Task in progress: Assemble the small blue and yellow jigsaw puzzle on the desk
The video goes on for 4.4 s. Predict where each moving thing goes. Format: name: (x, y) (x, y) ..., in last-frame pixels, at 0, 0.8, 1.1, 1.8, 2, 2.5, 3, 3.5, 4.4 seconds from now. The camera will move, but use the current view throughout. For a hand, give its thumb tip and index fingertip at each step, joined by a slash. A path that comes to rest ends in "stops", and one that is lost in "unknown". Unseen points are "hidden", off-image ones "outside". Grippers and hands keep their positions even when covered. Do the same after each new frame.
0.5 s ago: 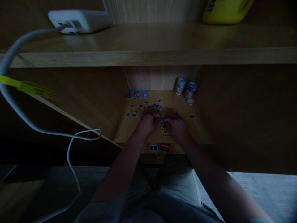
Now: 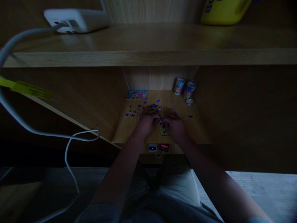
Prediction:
small pink and blue jigsaw piece: (160, 108) (160, 108) (160, 108) (160, 108) (160, 108) (160, 108) (161, 109) (167, 107) hidden
left hand: (158, 120)/(159, 122) (159, 120)/(160, 122) (159, 121)/(160, 122) (140, 116)/(142, 115) (135, 121)/(137, 121) (139, 123)/(138, 125) stops
right hand: (166, 122)/(163, 126) (166, 122)/(164, 125) (166, 122)/(164, 126) (163, 124)/(159, 123) (164, 122)/(160, 123) (163, 109)/(162, 108) (161, 110)/(162, 110) (169, 107)/(168, 108) (179, 100)/(177, 99)

